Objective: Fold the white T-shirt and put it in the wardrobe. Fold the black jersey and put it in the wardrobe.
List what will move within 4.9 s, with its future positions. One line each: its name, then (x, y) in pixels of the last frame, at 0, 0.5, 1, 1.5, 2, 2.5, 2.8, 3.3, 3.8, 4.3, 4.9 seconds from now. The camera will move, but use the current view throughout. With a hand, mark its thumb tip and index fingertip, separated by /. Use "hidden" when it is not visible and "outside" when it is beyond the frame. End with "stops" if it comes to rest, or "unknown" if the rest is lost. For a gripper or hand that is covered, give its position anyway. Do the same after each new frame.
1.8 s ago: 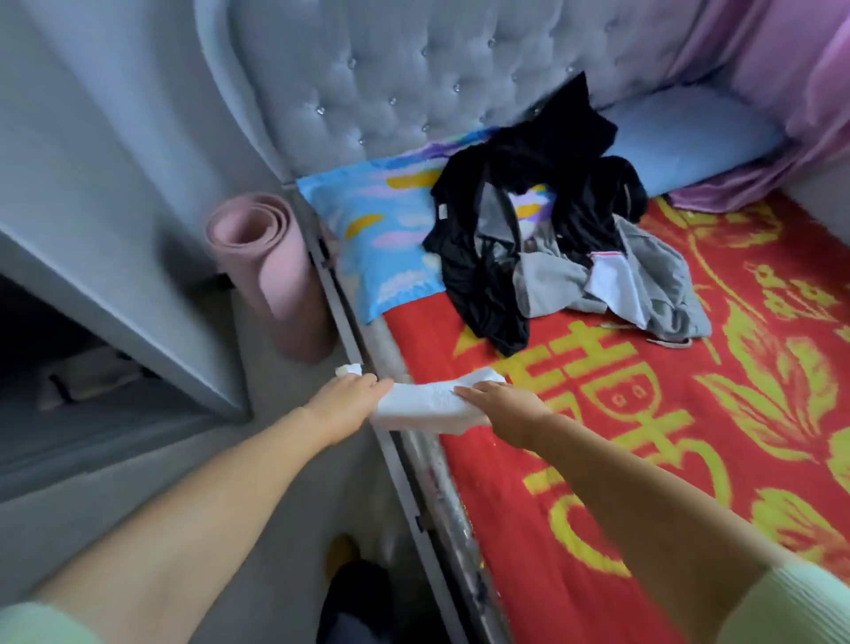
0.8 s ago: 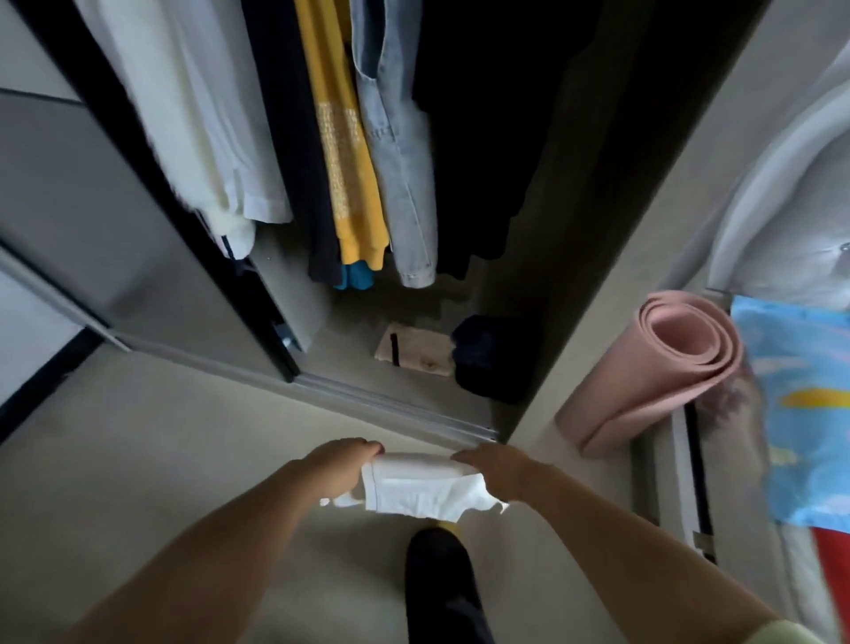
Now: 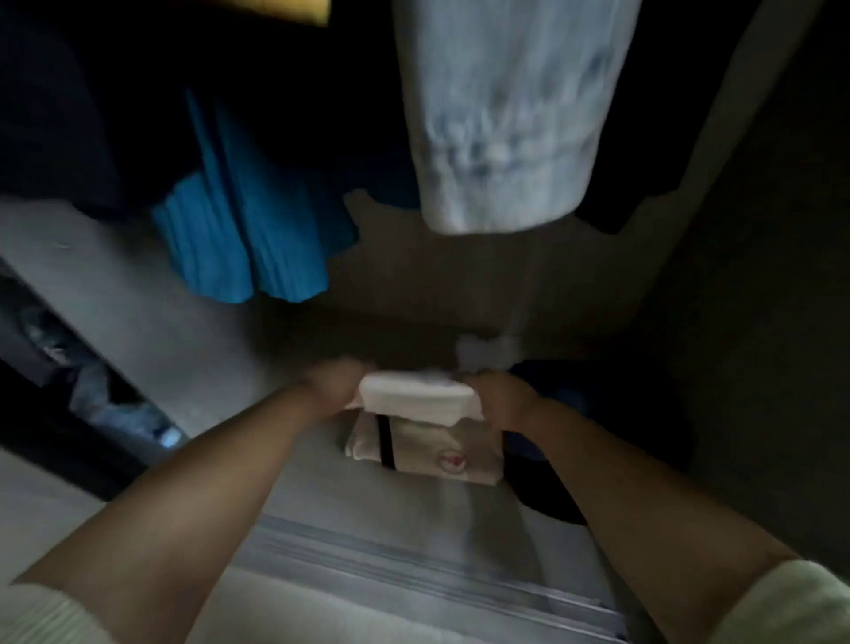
white T-shirt: (417, 397) (428, 427) (424, 409) (424, 409) (424, 409) hidden hidden hidden hidden hidden hidden
left hand: (370, 386)/(377, 373) (382, 468)/(386, 440) (409, 468)/(421, 425) (720, 516)/(682, 409) unknown
right hand: (461, 410)/(455, 379) (467, 483)/(461, 440) (470, 477)/(471, 436) (745, 525)/(719, 440) unknown

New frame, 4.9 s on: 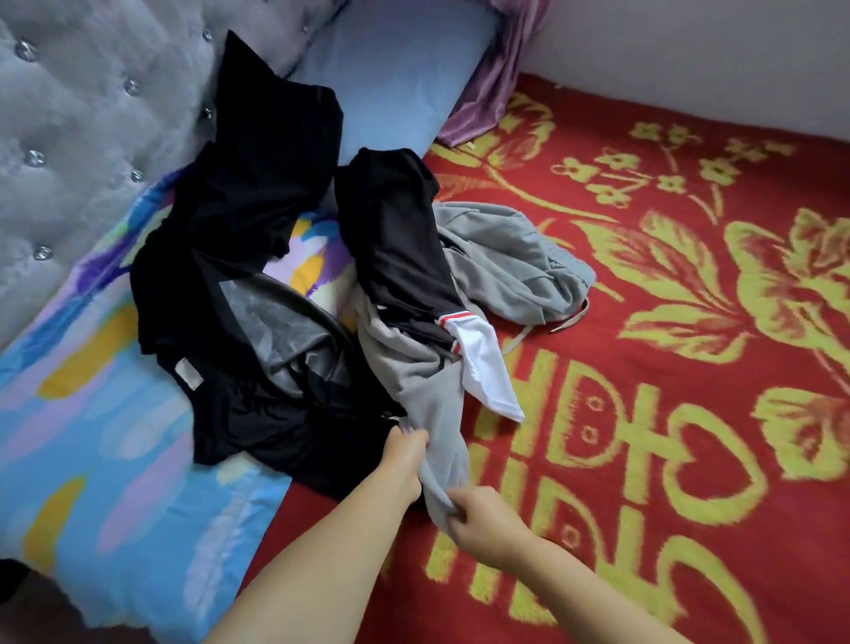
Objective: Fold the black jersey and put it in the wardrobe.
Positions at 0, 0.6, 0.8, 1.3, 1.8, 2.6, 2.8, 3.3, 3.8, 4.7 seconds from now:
black number 23 jersey: (401, 252) (408, 298) (418, 300) (470, 292) (745, 520) outside outside outside outside outside
gray sweatpants: (445, 345) (464, 442) (441, 423) (480, 300) stops
left hand: (427, 438)/(424, 430) (459, 564)/(449, 580) (350, 489)/(348, 482) (524, 352)/(500, 304) outside outside outside unknown
right hand: (457, 518)/(463, 523) (481, 417)/(488, 434) (520, 412)/(526, 443) (718, 263)/(688, 277) outside outside outside outside unknown

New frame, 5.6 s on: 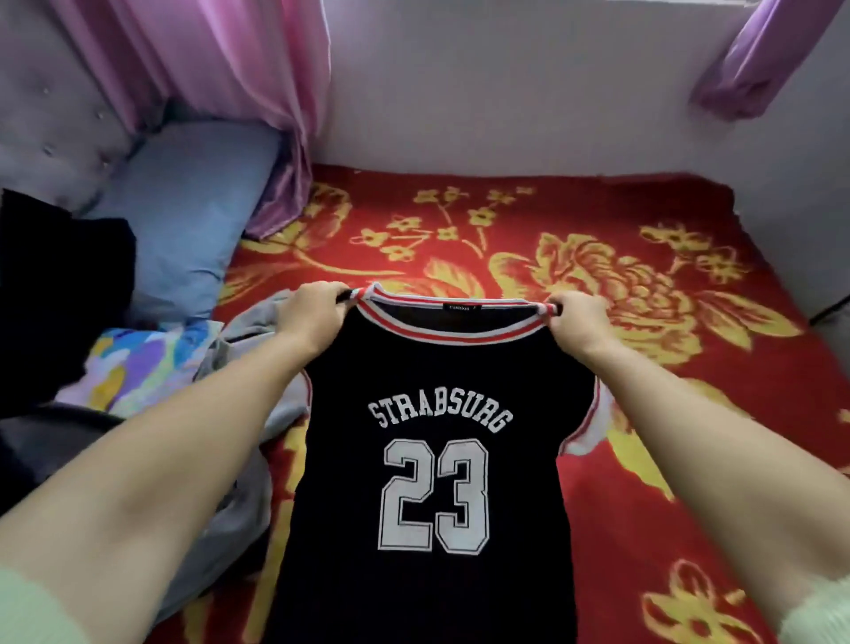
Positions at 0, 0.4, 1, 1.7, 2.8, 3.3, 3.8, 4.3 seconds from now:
black number 23 jersey: (438, 478) (425, 477) (429, 481) (431, 598) (433, 537) (432, 537) (432, 520) (430, 492)
left hand: (355, 293)/(350, 296) (365, 416)/(347, 386) (313, 578)/(302, 586) (318, 534)/(320, 539) (265, 427)/(240, 415) (248, 411)/(233, 412) (348, 381)/(349, 381) (374, 347)/(364, 353)
right hand: (551, 315)/(545, 327) (493, 418)/(508, 403) (539, 591)/(549, 600) (563, 544)/(572, 536) (604, 440)/(613, 442) (599, 429)/(608, 421) (526, 381)/(519, 377) (485, 358)/(488, 360)

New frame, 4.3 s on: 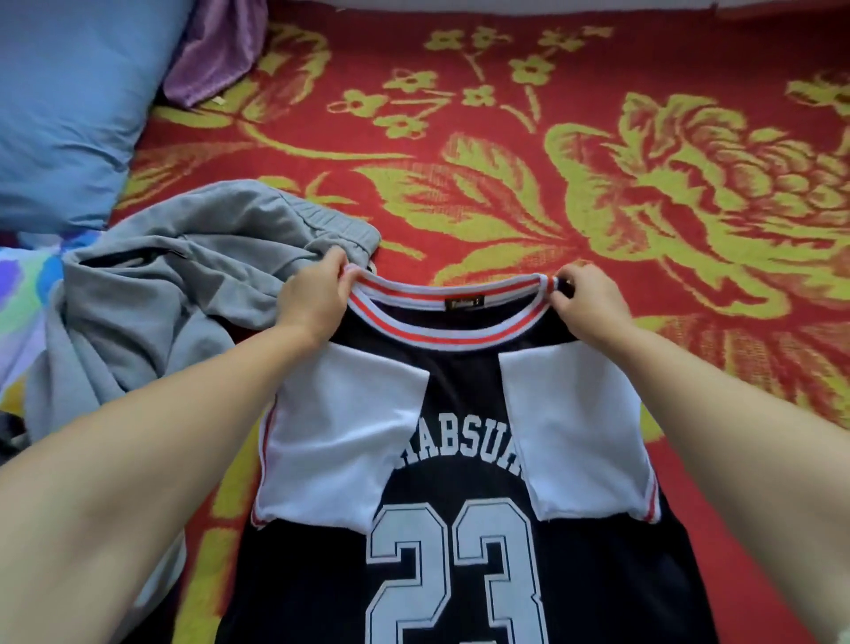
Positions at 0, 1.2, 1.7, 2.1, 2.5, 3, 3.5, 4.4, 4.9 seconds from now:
black number 23 jersey: (456, 518) (461, 637) (461, 637) outside (473, 525) (464, 430) (460, 433) (477, 614) (469, 550)
left hand: (355, 263)/(339, 274) outside/(349, 592) outside outside (224, 485)/(224, 479) (332, 350)/(304, 322) (285, 569)/(344, 507) outside (389, 529)/(374, 467)
right hand: (550, 283)/(553, 286) outside/(560, 577) outside outside (718, 498)/(722, 505) (590, 358)/(603, 328) (620, 609)/(571, 516) outside/(733, 636) (539, 516)/(541, 467)

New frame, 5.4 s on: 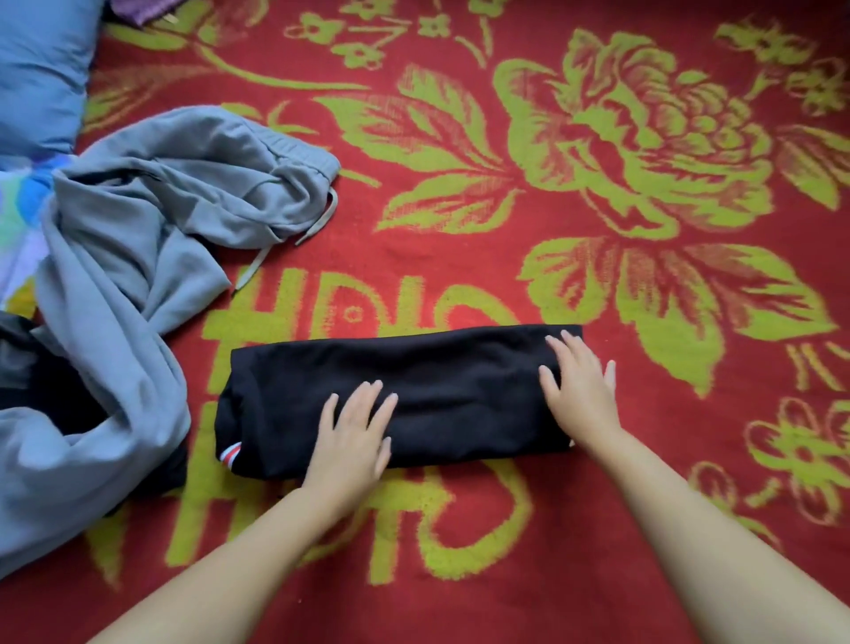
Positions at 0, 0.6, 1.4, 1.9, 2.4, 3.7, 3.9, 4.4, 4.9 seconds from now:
black number 23 jersey: (405, 398) (410, 403) (274, 426) (314, 400) (253, 429) hidden hidden hidden outside
left hand: (388, 435)/(387, 397) (520, 412)/(525, 413) (265, 445)/(269, 405) (280, 501)/(294, 414) (195, 501)/(232, 431) unknown
right hand: (541, 365)/(551, 333) (535, 350)/(537, 354) (342, 396)/(331, 358) (395, 472)/(351, 405) (352, 438)/(288, 388) unknown

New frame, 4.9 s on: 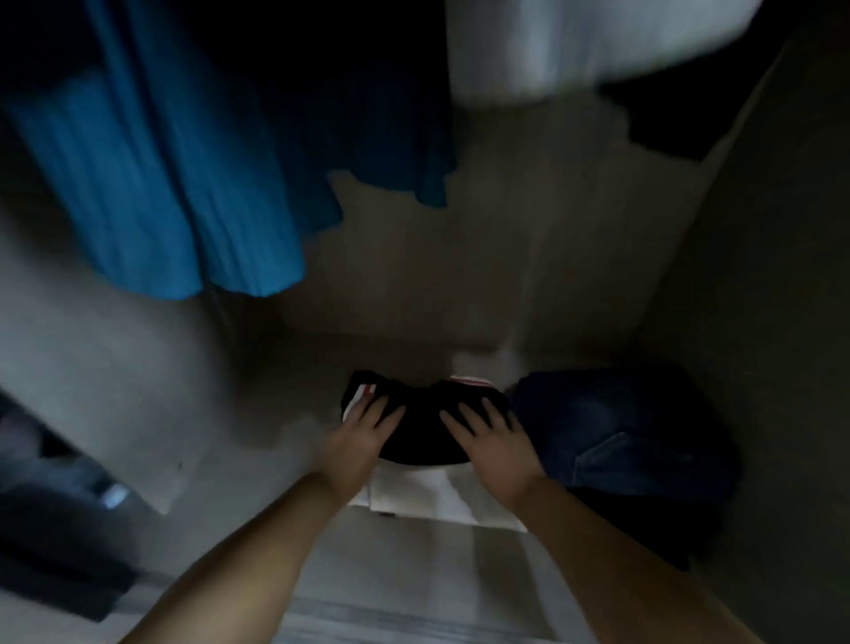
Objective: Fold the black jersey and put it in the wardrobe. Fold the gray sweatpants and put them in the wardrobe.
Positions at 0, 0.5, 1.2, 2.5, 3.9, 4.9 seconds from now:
black number 23 jersey: (425, 421) (434, 432) (515, 245) hidden hidden hidden
left hand: (363, 441)/(392, 420) (395, 502)/(416, 437) unknown
right hand: (487, 450)/(449, 415) (473, 501)/(458, 448) unknown

